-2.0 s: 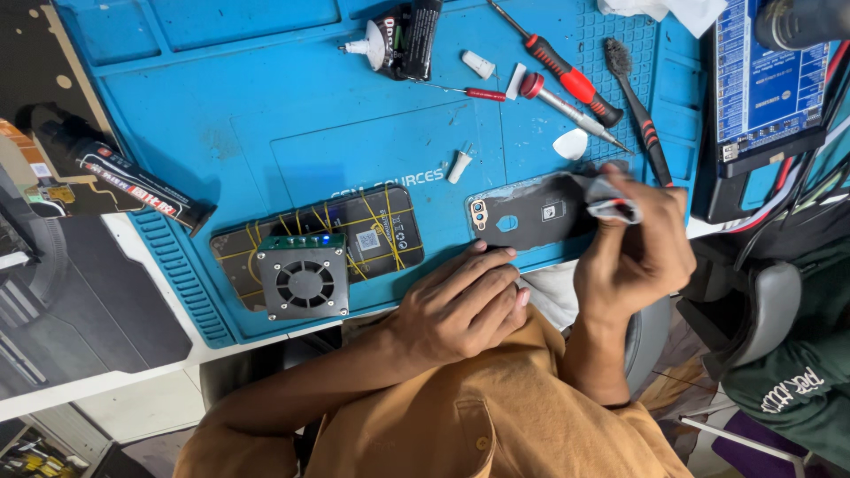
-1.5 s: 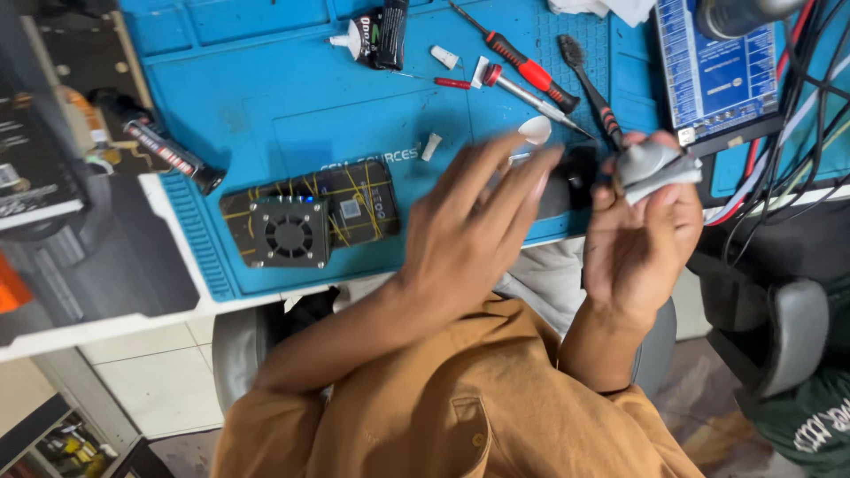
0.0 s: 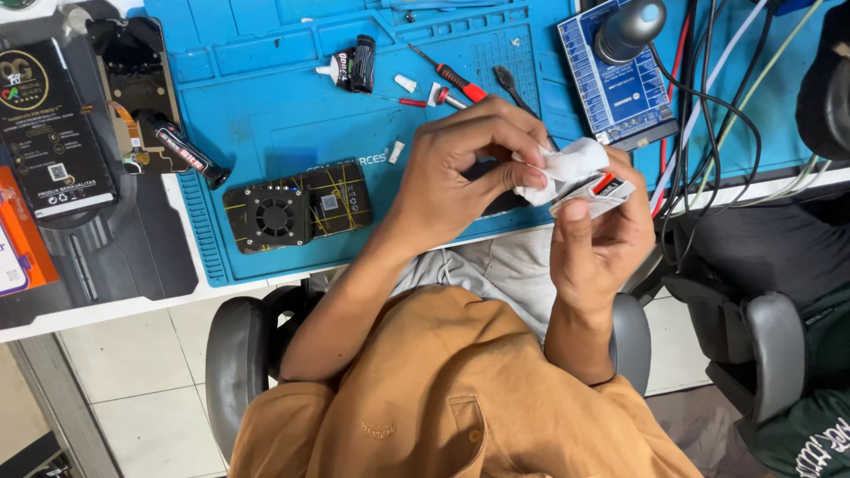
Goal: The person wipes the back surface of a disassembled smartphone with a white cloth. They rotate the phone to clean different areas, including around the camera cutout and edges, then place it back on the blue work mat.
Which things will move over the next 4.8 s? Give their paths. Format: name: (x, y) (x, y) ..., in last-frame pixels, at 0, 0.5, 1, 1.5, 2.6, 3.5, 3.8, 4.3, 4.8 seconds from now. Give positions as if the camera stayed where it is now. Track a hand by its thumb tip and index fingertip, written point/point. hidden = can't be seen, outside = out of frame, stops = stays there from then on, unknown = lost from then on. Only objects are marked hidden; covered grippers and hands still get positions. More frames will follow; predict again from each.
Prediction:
crumpled white glue tube: (594, 193) (656, 221) (611, 217) (600, 222) (602, 212) (512, 190) (481, 185) stops
crumpled white tissue: (563, 169) (421, 75) (506, 40) stops
left hand: (546, 179)/(538, 157) (425, 76)/(417, 66) (540, 93)/(551, 66) (548, 218)/(536, 196) (521, 183)/(520, 176) (455, 227)/(444, 170) (456, 246)/(464, 212) (453, 249)/(462, 219) (453, 249)/(462, 218)
right hand: (577, 204)/(596, 165) (637, 226)/(650, 187) (609, 238)/(618, 194) (600, 243)/(602, 193) (617, 232)/(602, 192) (511, 199)/(522, 168) (488, 194)/(487, 164) stops

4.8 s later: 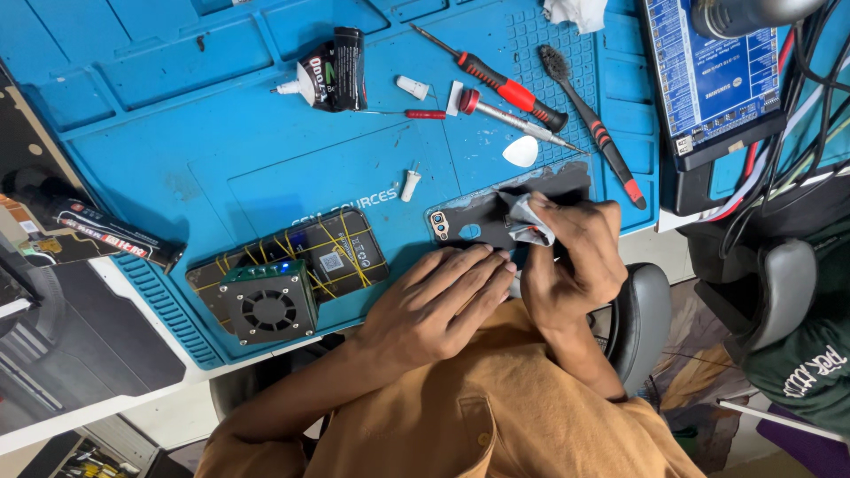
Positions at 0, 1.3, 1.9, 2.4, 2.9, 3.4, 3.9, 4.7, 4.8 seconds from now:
crumpled white glue tube: (529, 220) (546, 215) (543, 217) (560, 213) (559, 214) (569, 211) (587, 207) (578, 207) (586, 206)
right hand: (539, 225)/(539, 202) (558, 226)/(557, 197) (554, 221)/(557, 197) (567, 215)/(571, 195) (569, 217)/(575, 195) (577, 215)/(585, 191) (583, 206)/(597, 187) (582, 208)/(594, 189) (584, 203)/(600, 186)

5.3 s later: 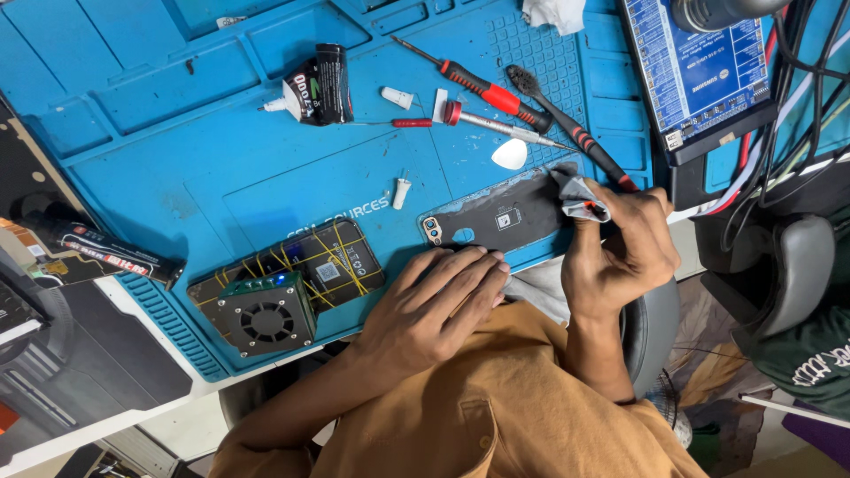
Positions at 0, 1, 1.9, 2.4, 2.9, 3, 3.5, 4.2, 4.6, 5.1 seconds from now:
crumpled white glue tube: (582, 199) (594, 196) (597, 195) (588, 198) (613, 191) (609, 191) (607, 191) (617, 198) (615, 205) (616, 212)
right hand: (575, 195)/(594, 178) (589, 191)/(607, 173) (595, 189)/(615, 171) (588, 193)/(605, 175) (607, 185)/(628, 170) (605, 189)/(626, 171) (601, 185)/(624, 169) (609, 189)/(631, 176) (607, 201)/(632, 182) (606, 203)/(631, 190)

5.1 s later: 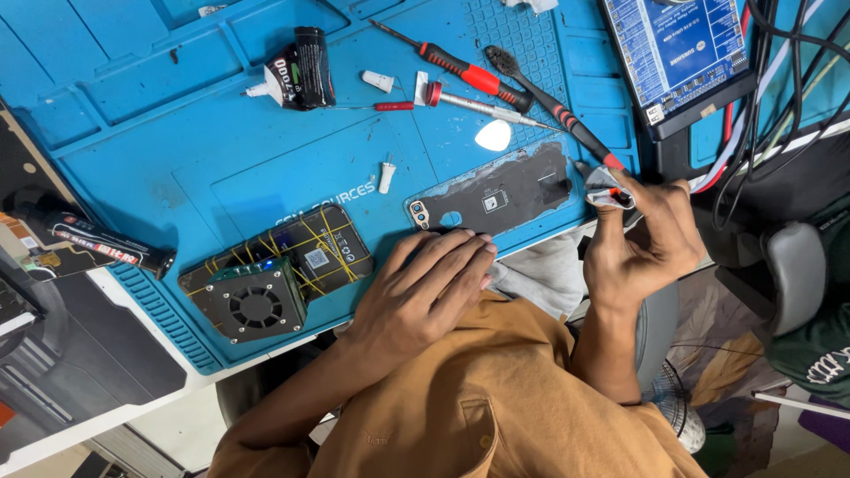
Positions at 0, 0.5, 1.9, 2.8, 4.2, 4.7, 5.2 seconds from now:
crumpled white glue tube: (607, 189) (607, 194) (611, 222) (607, 235) (611, 229) (613, 222) (611, 214)
right hand: (597, 181)/(620, 165) (604, 194)/(622, 176) (602, 217)/(625, 200) (603, 234)/(624, 216) (601, 224)/(626, 209) (603, 219)/(627, 203) (602, 207)/(627, 193)

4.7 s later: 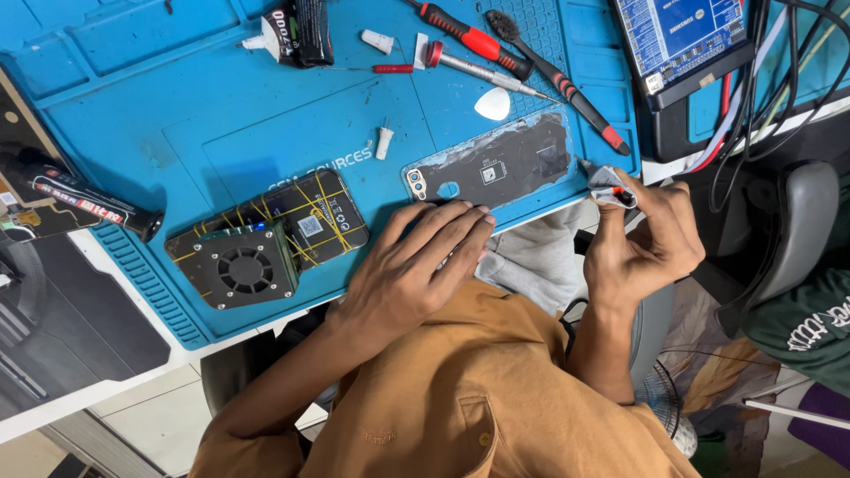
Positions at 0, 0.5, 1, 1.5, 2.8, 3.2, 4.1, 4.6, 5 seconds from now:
crumpled white glue tube: (610, 187) (608, 178) (702, 156) (712, 163) (573, 324) (376, 283) (384, 263) (384, 261) (398, 235)
black phone back cover: (487, 165) (487, 165) (487, 165) (517, 161) (409, 207) (357, 210) (358, 220) stops
right hand: (600, 186)/(624, 165) (598, 173)/(623, 153) (708, 179)/(680, 158) (731, 187)/(695, 162) (482, 310)/(544, 231) (350, 255)/(361, 231) (384, 225)/(368, 231) (388, 224)/(374, 231) (411, 212)/(391, 204)

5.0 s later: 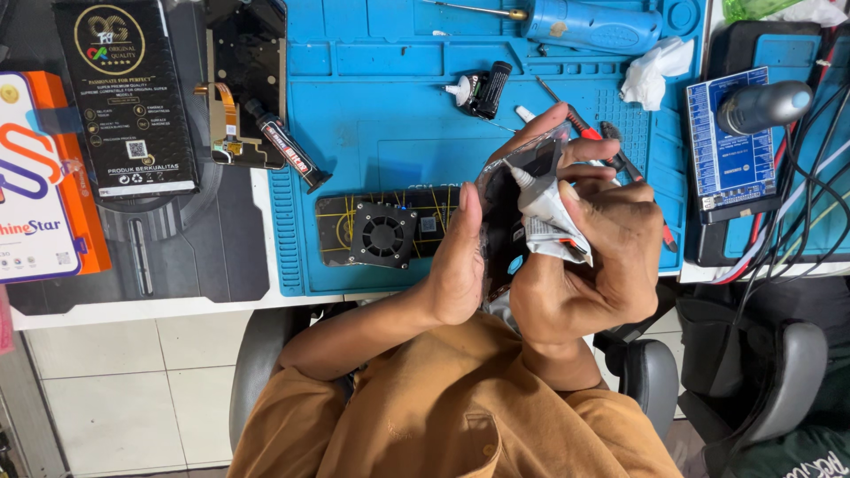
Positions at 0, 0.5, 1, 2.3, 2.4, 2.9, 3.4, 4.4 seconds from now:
crumpled white glue tube: (550, 218) (560, 215) (561, 215) (574, 210) (584, 203) (593, 201) (601, 198) (607, 198)
right hand: (557, 209)/(567, 189) (565, 213)/(578, 189) (565, 207)/(577, 188) (580, 194)/(600, 181) (580, 194)/(603, 179) (589, 189)/(617, 174) (595, 190)/(625, 170) (605, 199)/(636, 169)

